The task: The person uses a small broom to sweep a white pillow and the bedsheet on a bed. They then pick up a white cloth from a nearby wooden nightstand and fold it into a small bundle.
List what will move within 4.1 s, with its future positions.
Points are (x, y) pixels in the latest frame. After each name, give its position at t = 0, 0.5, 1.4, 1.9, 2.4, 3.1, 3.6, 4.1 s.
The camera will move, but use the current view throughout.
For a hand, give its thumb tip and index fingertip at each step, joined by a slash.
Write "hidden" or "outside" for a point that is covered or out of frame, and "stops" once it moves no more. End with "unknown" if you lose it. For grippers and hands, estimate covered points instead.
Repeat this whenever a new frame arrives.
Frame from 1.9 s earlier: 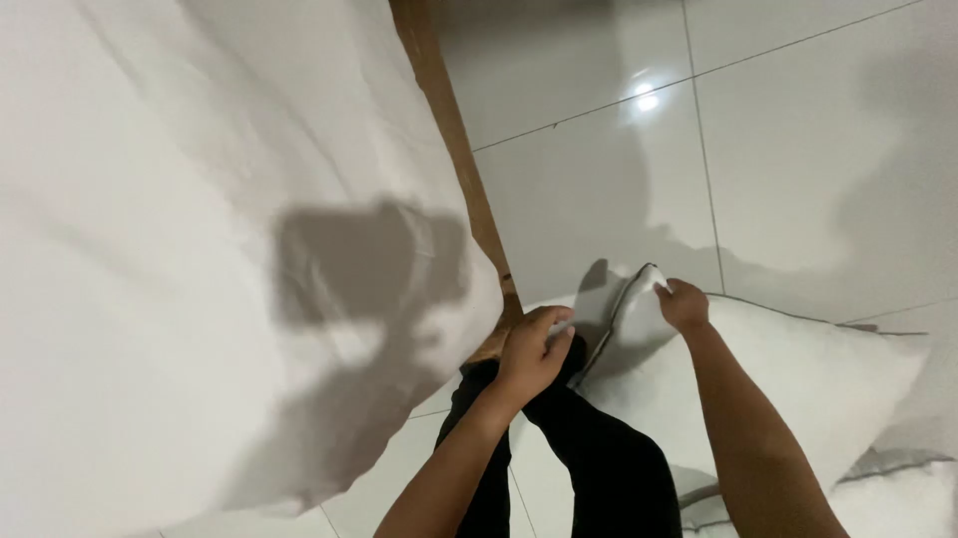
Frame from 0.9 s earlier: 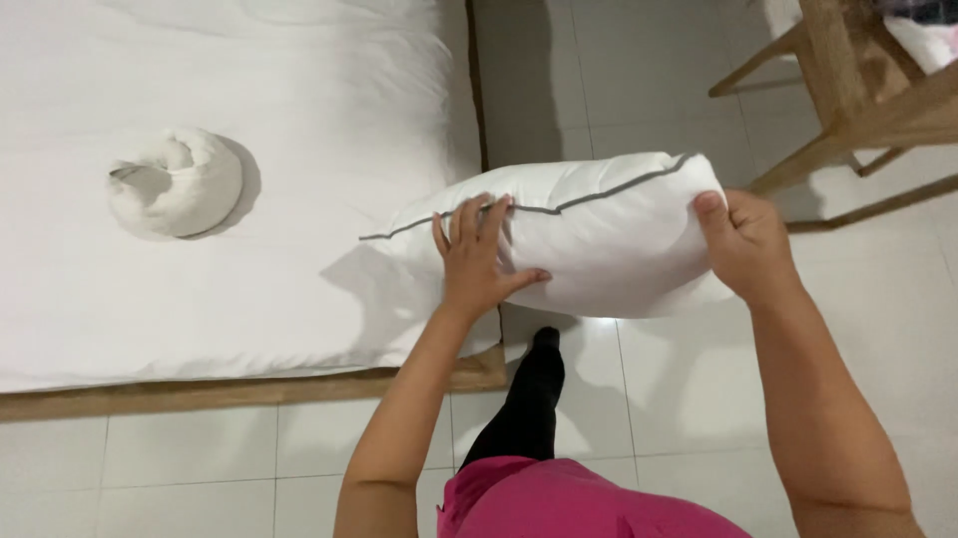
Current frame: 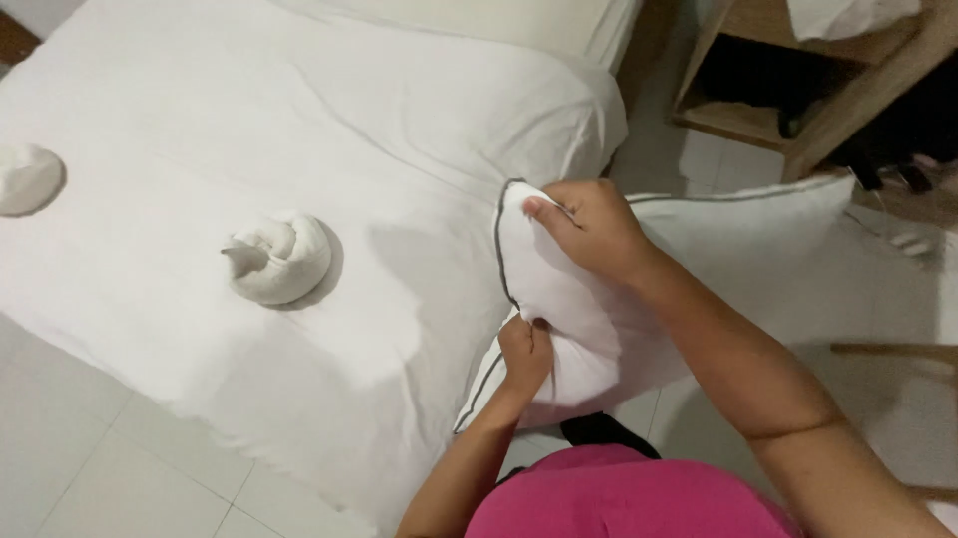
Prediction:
white pillow with gray piping: (636, 299) (453, 111) (436, 126) (438, 119) stops
left hand: (537, 320)/(540, 326) (432, 205)/(433, 204) (535, 98)/(507, 81) (555, 36)/(535, 32) (540, 1)/(527, 4) outside (515, 15)/(505, 17) (469, 102)/(452, 102)
right hand: (527, 202)/(543, 217) (472, 201)/(453, 175) (601, 51)/(593, 42) outside outside outside outside (558, 52)/(544, 33)

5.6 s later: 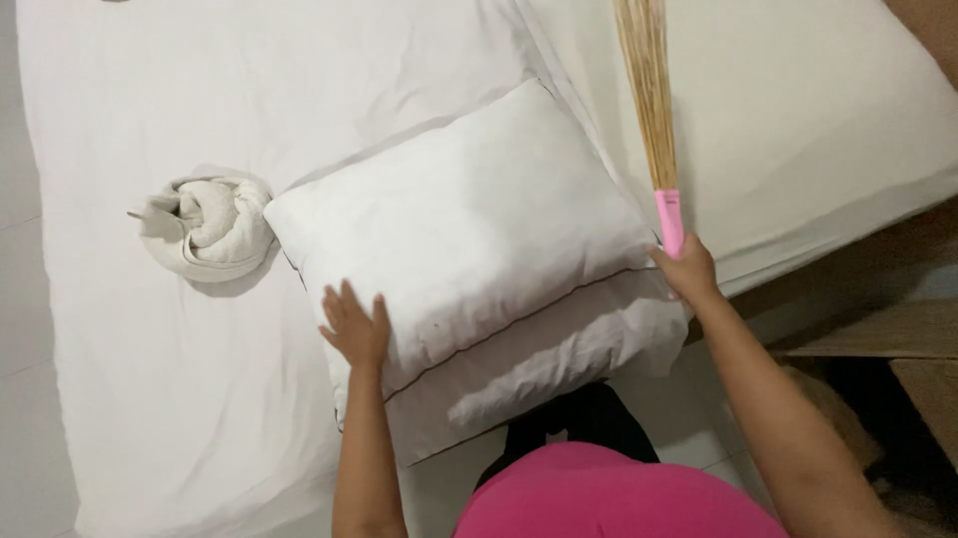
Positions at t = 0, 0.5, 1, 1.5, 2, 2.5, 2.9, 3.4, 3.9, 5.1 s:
white pillow with gray piping: (457, 239) (451, 238) (513, 239) (676, 148) (827, 116) (781, 130) stops
small stick broom with pink handle: (656, 120) (592, 112) (694, 54) outside outside (938, 57) (609, 132) (535, 202) (414, 206) (614, 154)
left hand: (379, 297)/(340, 281) (341, 325)/(341, 350) (408, 323)/(411, 322) (560, 180)/(552, 188) (731, 28)/(718, 17) (620, 226)/(611, 215) (497, 296)/(489, 290) (415, 368)/(411, 364) (433, 351)/(430, 346) (517, 295)/(511, 289)
right hand: (648, 247)/(670, 244) (612, 233)/(629, 225) (688, 178)/(686, 163) (909, 76)/(920, 53) outside (834, 212)/(862, 199) (640, 274)/(649, 266) (600, 290)/(617, 282) (500, 265)/(507, 257) (633, 225)/(630, 240)

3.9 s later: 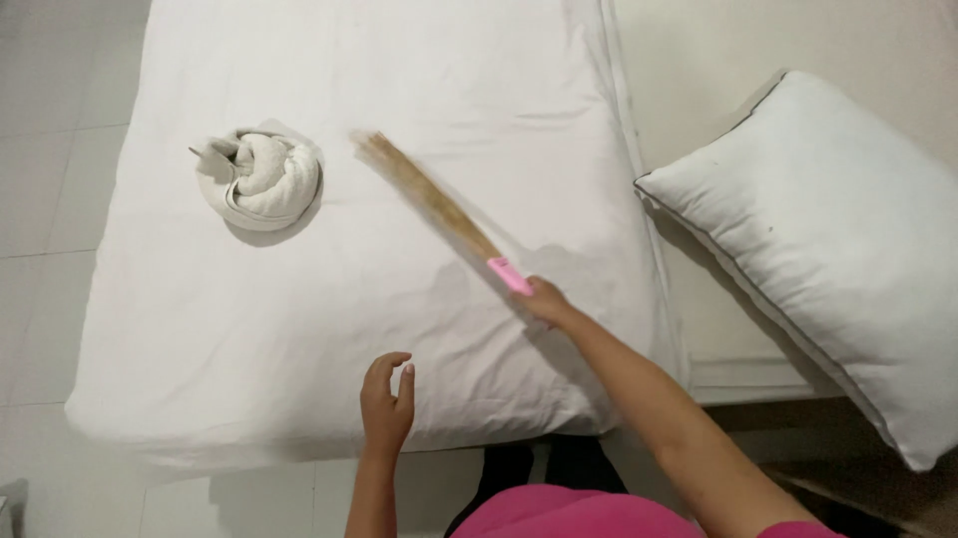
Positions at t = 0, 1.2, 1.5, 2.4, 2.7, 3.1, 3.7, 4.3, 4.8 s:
small stick broom with pink handle: (446, 214) (657, 221) (637, 247) (528, 247) (507, 297) (508, 303) (585, 350) (733, 463) (383, 386)
left hand: (409, 363)/(408, 357) (504, 337)/(501, 328) (475, 351)/(474, 341) (444, 359)/(444, 350) (462, 370)/(464, 359) (463, 411)/(462, 400) (469, 478)/(470, 466) (399, 462)/(400, 452) (280, 439)/(288, 427)
right hand: (510, 295)/(522, 289) (655, 299)/(649, 311) (631, 324)/(625, 331) (542, 383)/(556, 372) (574, 397)/(589, 385) (556, 434)/(573, 414) (595, 494)/(610, 480) outside (439, 499)/(467, 473)

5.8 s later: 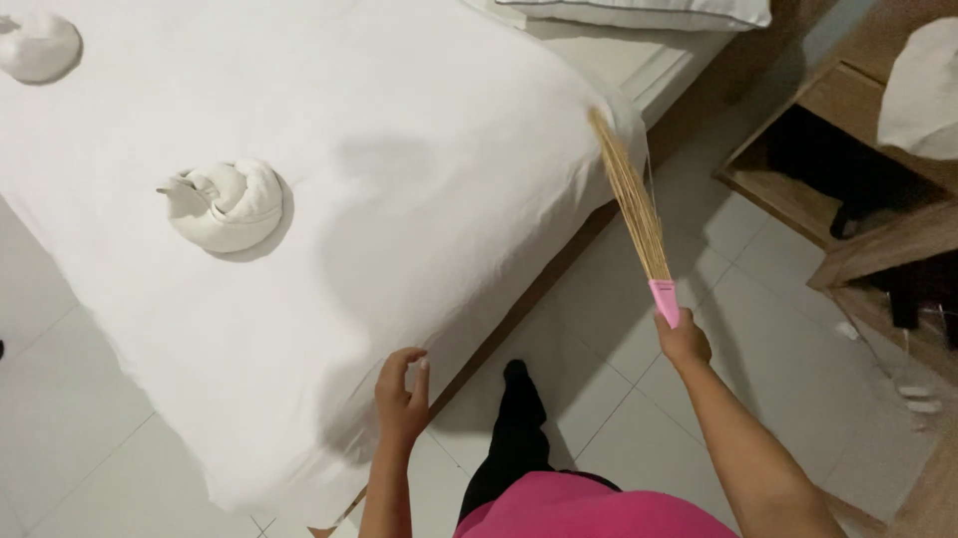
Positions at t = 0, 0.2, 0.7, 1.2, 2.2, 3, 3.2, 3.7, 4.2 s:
small stick broom with pink handle: (636, 217) (552, 240) (665, 259) (372, 368) (423, 317) (600, 234) (616, 215) (597, 176) (435, 176)
left hand: (422, 360)/(421, 351) (443, 350)/(441, 343) (437, 345)/(439, 334) (291, 407)/(291, 395) (244, 411)/(251, 399) (478, 258)/(481, 248) (506, 246)/(509, 235) (486, 200)/(486, 192) (458, 115)/(457, 106)
right hand: (651, 315)/(670, 310) (583, 361)/(598, 347) (650, 369)/(669, 365) (463, 456)/(464, 424) (492, 429)/(505, 395) (620, 343)/(644, 319) (624, 331)/(647, 306) (624, 270)/(645, 251) (544, 203)/(527, 179)

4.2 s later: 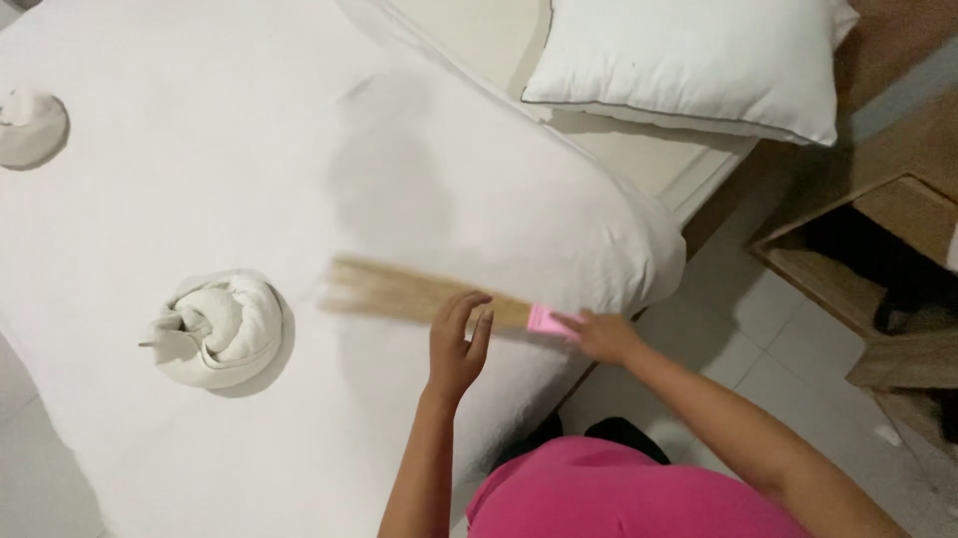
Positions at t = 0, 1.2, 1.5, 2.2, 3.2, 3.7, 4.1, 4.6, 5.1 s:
small stick broom with pink handle: (454, 302) (373, 164) (488, 84) (487, 84) (562, 161) (589, 163) (526, 266) (493, 257) (487, 220)
left hand: (489, 310)/(487, 299) (483, 204)/(479, 198) (487, 199)/(482, 194) (506, 191)/(503, 184) (499, 256)/(495, 249) (472, 309)/(468, 302) (487, 297)/(483, 289) (580, 234)/(572, 227) (597, 289)/(587, 286)
right hand: (574, 340)/(555, 310) (473, 208)/(454, 189) (539, 154)/(541, 131) (588, 174)/(589, 139) (635, 253)/(624, 211) (626, 275)/(633, 231) (651, 308)/(616, 276) (611, 263)/(583, 240) (598, 261)/(573, 231)

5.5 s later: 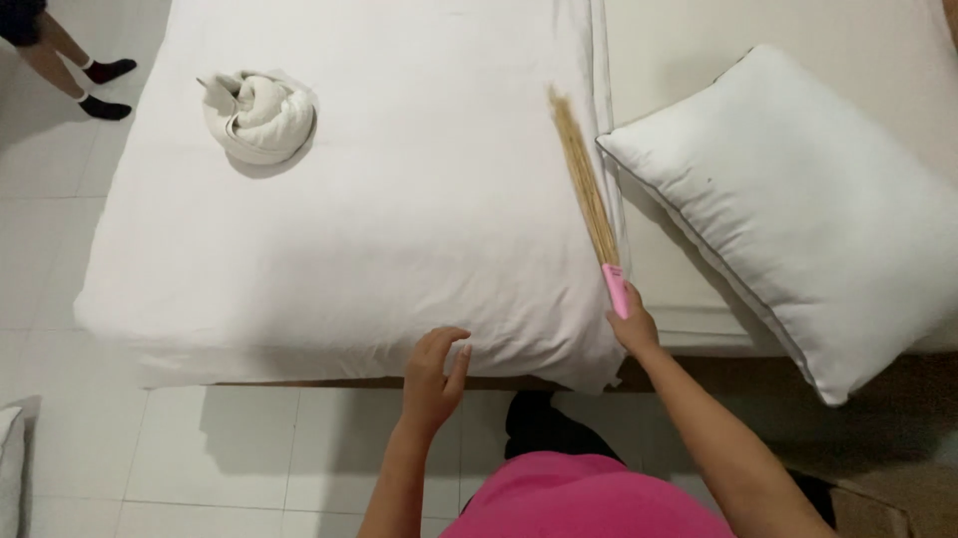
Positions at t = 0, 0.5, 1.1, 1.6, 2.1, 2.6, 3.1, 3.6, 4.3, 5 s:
small stick broom with pink handle: (591, 209) (501, 319) (503, 296) (593, 177) (803, 184) (757, 185) outside (798, 234) (954, 224) (850, 205)
left hand: (464, 347)/(464, 337) (476, 409)/(475, 398) (546, 327)/(541, 316) (596, 296)/(592, 286) (654, 255)/(652, 246) (630, 226)/(630, 220) (614, 234)/(615, 227) (657, 243)/(660, 238) (791, 223)/(794, 209) (680, 193)/(632, 204)
right hand: (602, 315)/(622, 280) (602, 404)/(596, 363) (613, 349)/(599, 316) (682, 291)/(686, 252) (812, 319)/(841, 283) (717, 295)/(751, 267) (839, 315)/(913, 281) (739, 359)/(790, 341) (882, 375)/(907, 386) (830, 345)/(852, 334)

